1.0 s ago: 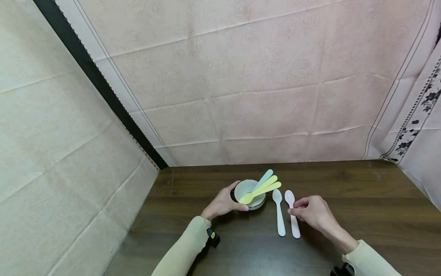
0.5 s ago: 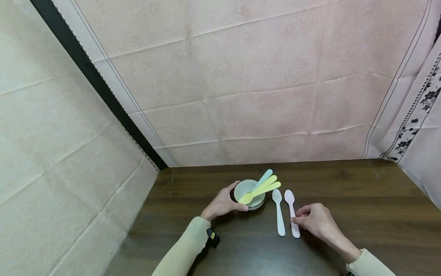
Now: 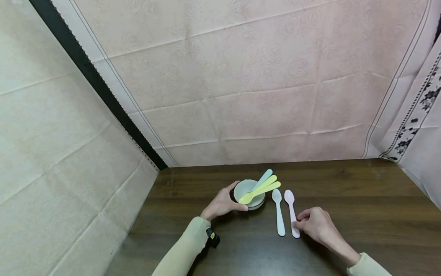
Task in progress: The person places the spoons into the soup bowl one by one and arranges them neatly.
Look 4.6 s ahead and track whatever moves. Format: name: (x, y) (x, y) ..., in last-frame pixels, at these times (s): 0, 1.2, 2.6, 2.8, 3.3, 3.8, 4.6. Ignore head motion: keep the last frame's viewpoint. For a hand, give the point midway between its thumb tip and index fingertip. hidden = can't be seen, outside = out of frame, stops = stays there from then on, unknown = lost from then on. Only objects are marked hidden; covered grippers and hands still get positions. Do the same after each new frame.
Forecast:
pink plastic spoon: (292, 213) (292, 213) (291, 213) (292, 214) (294, 213) (298, 207) (301, 200)
right hand: (293, 223) (293, 230) (293, 232) (293, 232) (295, 231) (300, 223) (305, 213)

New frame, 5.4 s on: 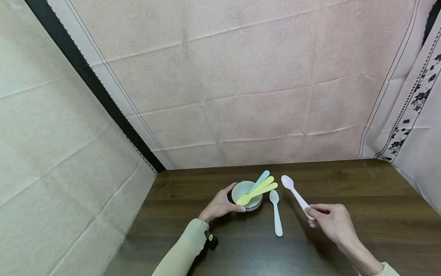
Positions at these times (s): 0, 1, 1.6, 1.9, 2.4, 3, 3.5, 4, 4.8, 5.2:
pink plastic spoon: (298, 197) (292, 196) (286, 198) (283, 198) (276, 197) (268, 198) (264, 200) (261, 201) (259, 198) (258, 196)
right hand: (305, 208) (302, 204) (297, 205) (295, 203) (288, 202) (280, 201) (274, 201) (271, 201) (270, 198) (270, 194)

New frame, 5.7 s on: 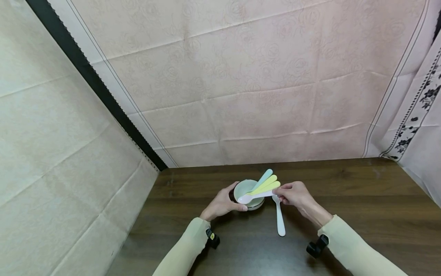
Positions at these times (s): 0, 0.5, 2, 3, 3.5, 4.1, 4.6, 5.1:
right hand: (273, 193) (273, 196) (279, 219) (281, 225) (281, 226) (279, 227) stops

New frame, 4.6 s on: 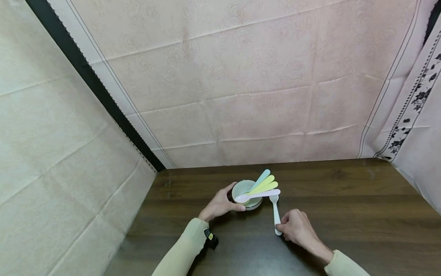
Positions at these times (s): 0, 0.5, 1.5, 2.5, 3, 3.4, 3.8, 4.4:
white plastic spoon: (276, 212) (275, 212) (275, 211) (285, 205) (290, 200) (289, 197) (287, 197) (281, 197)
right hand: (277, 229) (277, 229) (276, 227) (285, 221) (290, 217) (291, 214) (290, 211) (288, 209)

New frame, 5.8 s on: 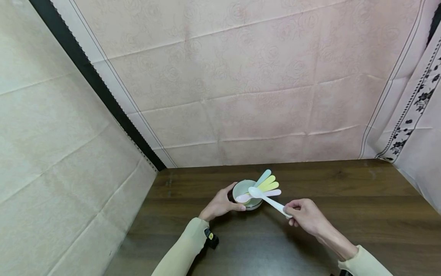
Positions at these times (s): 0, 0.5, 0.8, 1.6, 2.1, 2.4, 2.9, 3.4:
white plastic spoon: (271, 202) (267, 200) (265, 200) (260, 200) stops
right hand: (281, 210) (279, 206) (277, 204) (271, 203) (271, 202) (272, 201) stops

